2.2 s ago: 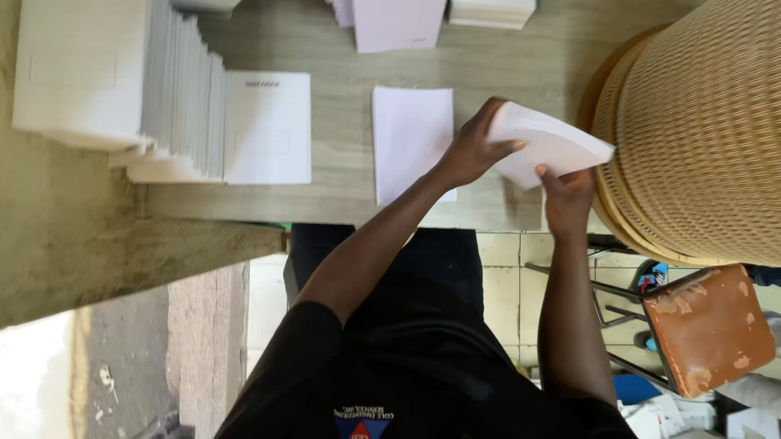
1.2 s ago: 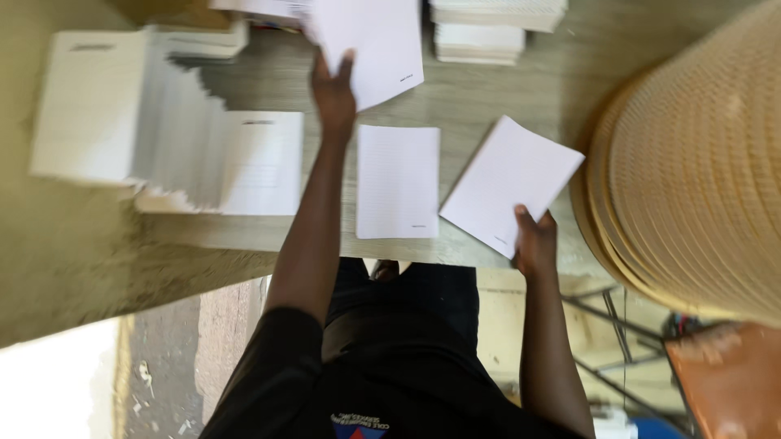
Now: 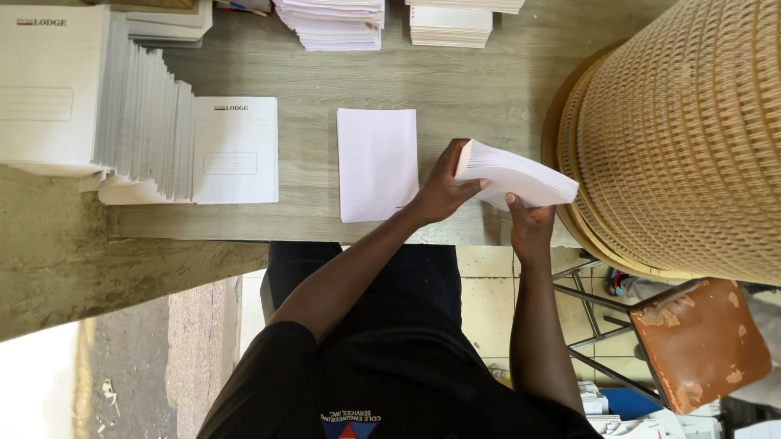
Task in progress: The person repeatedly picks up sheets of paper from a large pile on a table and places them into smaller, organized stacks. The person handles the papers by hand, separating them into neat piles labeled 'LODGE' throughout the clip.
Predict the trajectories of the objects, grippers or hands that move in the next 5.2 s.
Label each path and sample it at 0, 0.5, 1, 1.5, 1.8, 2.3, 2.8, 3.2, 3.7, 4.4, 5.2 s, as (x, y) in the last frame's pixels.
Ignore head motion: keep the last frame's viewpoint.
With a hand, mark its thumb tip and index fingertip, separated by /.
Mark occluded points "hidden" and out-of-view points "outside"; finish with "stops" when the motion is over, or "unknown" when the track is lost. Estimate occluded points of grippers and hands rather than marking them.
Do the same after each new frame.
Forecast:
thick sheaf of lined paper: (517, 177) (515, 189) (384, 158) (357, 164) (338, 174) stops
lined paper insert: hidden hidden hidden hidden (406, 144) (433, 152) (419, 161) (388, 148) (397, 162) hidden hidden
white LODGE cover: (236, 149) (236, 149) (236, 149) (236, 149) (236, 149) (246, 148) (243, 136) (243, 135) (237, 133) (225, 196) (463, 174)
left hand: (488, 183)/(479, 149) (473, 188)/(463, 169) (379, 166)/(358, 140) (381, 187)/(346, 149) (357, 184)/(355, 149) (222, 167)/(238, 141) (222, 179)/(227, 180) (245, 185)/(240, 139) (244, 179)/(241, 158) (215, 237)/(213, 218) (328, 217)/(329, 199)
right hand: (504, 196)/(525, 173) (499, 206)/(507, 184) (423, 178)/(432, 159) (412, 187)/(432, 160) (413, 186)/(438, 156) (441, 202)/(443, 193) (434, 203)/(436, 192) (408, 193)/(411, 183) (417, 200)/(419, 195) (285, 196)/(276, 188) (489, 204)/(499, 206)

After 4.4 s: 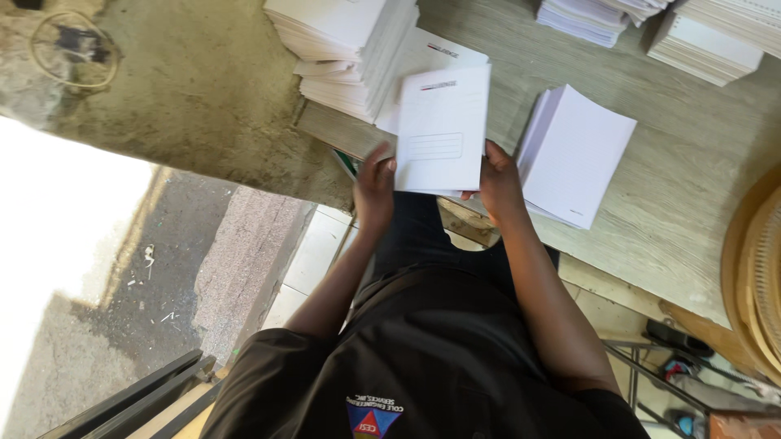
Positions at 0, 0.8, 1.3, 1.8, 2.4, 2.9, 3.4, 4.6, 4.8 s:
white LODGE cover: (442, 129) (663, 203) (675, 197) (675, 197) (675, 197) (675, 197) (675, 197) hidden hidden
lined paper insert: (582, 156) (582, 156) (580, 155) (585, 156) (582, 153) (616, 144) hidden hidden hidden
white LODGE cover: (427, 59) (427, 59) (427, 59) (427, 59) (443, 83) (444, 85) (479, 132) (688, 212) (688, 212)
left hand: (393, 163)/(396, 145) (509, 189)/(518, 172) (524, 189)/(528, 162) (390, 103)/(423, 84) (374, 125)/(410, 94) (384, 149)/(393, 117) (394, 173)/(405, 153) (546, 193)/(540, 146) (545, 175)/(565, 140)
right hand: (475, 152)/(466, 141) (656, 243)/(668, 249) (593, 193)/(597, 196) (616, 195)/(613, 200) (602, 195)/(602, 196) (625, 194)/(631, 189) (495, 169)/(488, 160) (573, 206)/(597, 186) (572, 205)/(597, 186)

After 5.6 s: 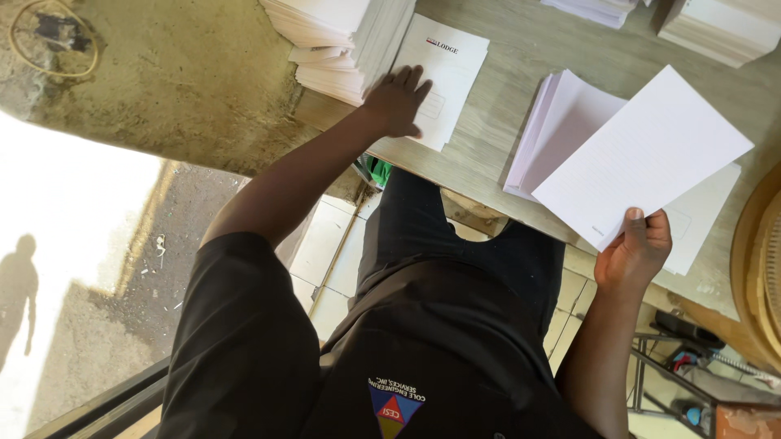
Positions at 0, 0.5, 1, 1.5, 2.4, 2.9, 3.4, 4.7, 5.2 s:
lined paper insert: (642, 157) (637, 156) (521, 154) (542, 130) (570, 136) hidden hidden hidden hidden
white LODGE cover: (437, 82) (433, 92) (493, 119) (508, 143) (468, 138) (553, 162) (760, 185) (693, 206) (693, 206)
lined paper insert: hidden hidden hidden hidden hidden hidden (602, 143) (618, 159) (628, 164)
left hand: (427, 133)/(429, 78) (382, 134)/(417, 98) (438, 178)/(453, 154) (470, 206)/(482, 181) (447, 180)/(447, 143) (485, 256)/(498, 178) (571, 235)/(589, 191) (540, 163)/(550, 130) (400, 131)/(427, 82)
right hand: (632, 208)/(636, 221) (631, 205)/(636, 217) (563, 190)/(598, 161) (521, 171)/(506, 164) (577, 197)/(569, 186) (562, 197)/(552, 183) (732, 214)/outside (615, 197)/(641, 177) (632, 204)/(641, 229)

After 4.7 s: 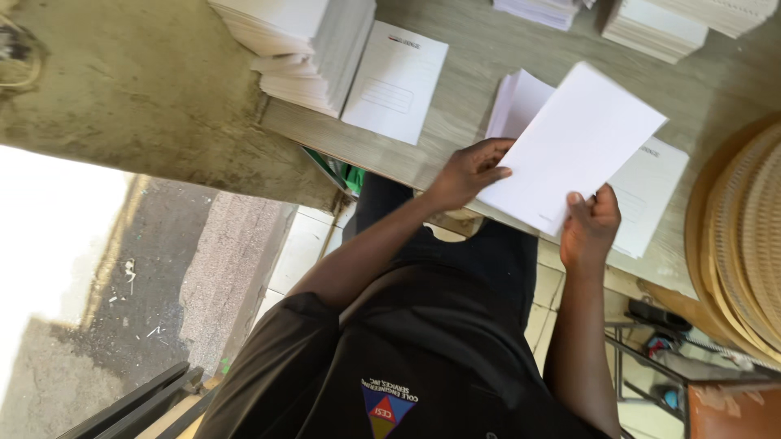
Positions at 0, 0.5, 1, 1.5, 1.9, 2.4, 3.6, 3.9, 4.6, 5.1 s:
lined paper insert: (571, 148) (581, 153) (548, 128) (427, 177) hidden hidden hidden hidden hidden hidden
white LODGE cover: (394, 82) (394, 82) (397, 65) (426, 103) (536, 133) (629, 183) (639, 182) stops
lined paper insert: hidden hidden hidden (545, 139) (545, 139) (545, 139) (568, 131) (555, 132) (418, 147) hidden
white LODGE cover: hidden hidden hidden hidden (400, 81) (400, 81) (400, 81) (400, 80) (416, 87) (535, 127)
left hand: (502, 156)/(509, 125) (368, 134)/(392, 85) (368, 113)/(380, 88) (379, 144)/(374, 128) (489, 155)/(484, 133) (491, 152)/(495, 128) (368, 143)/(390, 83) (373, 134)/(384, 97) (382, 129)/(397, 120) (487, 151)/(477, 142)
right hand: (574, 187)/(596, 167) (589, 192)/(599, 214) (570, 165)/(567, 150) (459, 137)/(455, 118) (573, 170)/(579, 144) (635, 203)/(674, 189) (568, 179)/(572, 189) (561, 177)/(562, 164) (439, 121)/(433, 108) (548, 160)/(568, 131)

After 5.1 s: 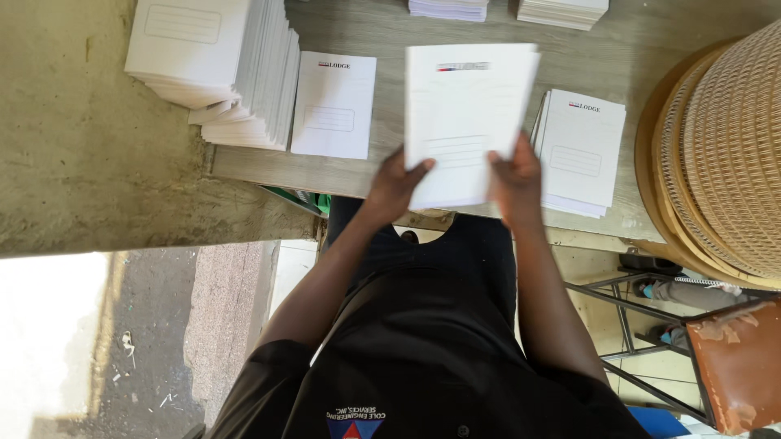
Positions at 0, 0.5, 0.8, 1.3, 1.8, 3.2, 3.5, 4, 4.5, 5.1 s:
white LODGE cover: (466, 124) (575, 148) (575, 148) (575, 148) (575, 148) (575, 148) hidden hidden hidden hidden
white LODGE cover: (333, 105) (333, 105) (333, 105) (333, 105) (340, 108) (465, 129) (597, 123) (573, 149) stops
lined paper insert: hidden hidden hidden hidden hidden hidden (481, 132) (483, 130) (512, 118) (499, 124)
left hand: (429, 156)/(420, 148) (451, 158)/(439, 125) (460, 161)/(445, 128) (413, 148)/(412, 109) (323, 159)/(327, 119) (412, 172)/(414, 150) (422, 155)/(424, 132) (451, 167)/(441, 134) (441, 153)/(438, 126) (328, 158)/(337, 119)
right hand: (487, 152)/(499, 120) (530, 167)/(539, 145) (487, 177)/(494, 157) (516, 165)/(515, 153) (508, 165)/(505, 168) (508, 162)/(519, 136) (626, 162)/(629, 133) (497, 180)/(502, 162) (515, 165)/(537, 135) (516, 167)/(515, 165)

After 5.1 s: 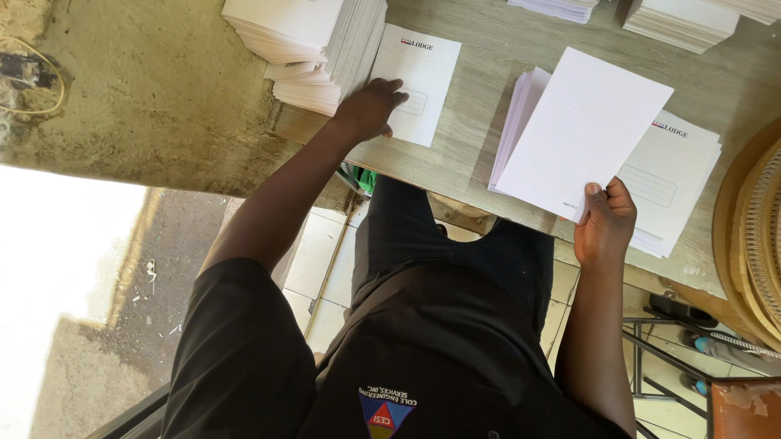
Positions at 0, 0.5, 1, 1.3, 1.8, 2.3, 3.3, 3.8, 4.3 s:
lined paper insert: (583, 134) (575, 132) (575, 134) (575, 135) (544, 139) (484, 99) (584, 93) hidden hidden
white LODGE cover: (412, 84) (412, 84) (410, 84) (406, 78) (418, 72) (456, 114) (434, 109) (469, 137) (561, 148)
left hand: (386, 135)/(404, 96) (424, 126)/(411, 97) (433, 129)/(410, 92) (410, 127)/(413, 110) (396, 134)/(405, 104) (455, 181)/(448, 153) (423, 168)/(428, 162) (432, 165)/(416, 127) (487, 191)/(497, 164)
right hand: (589, 183)/(588, 181) (586, 182)/(587, 173) (585, 187)/(585, 178) (584, 184)/(584, 175) (566, 162)/(594, 138) (457, 146)/(453, 150) (588, 155)/(583, 151) (507, 177)/(499, 170) (600, 190)/(623, 163)

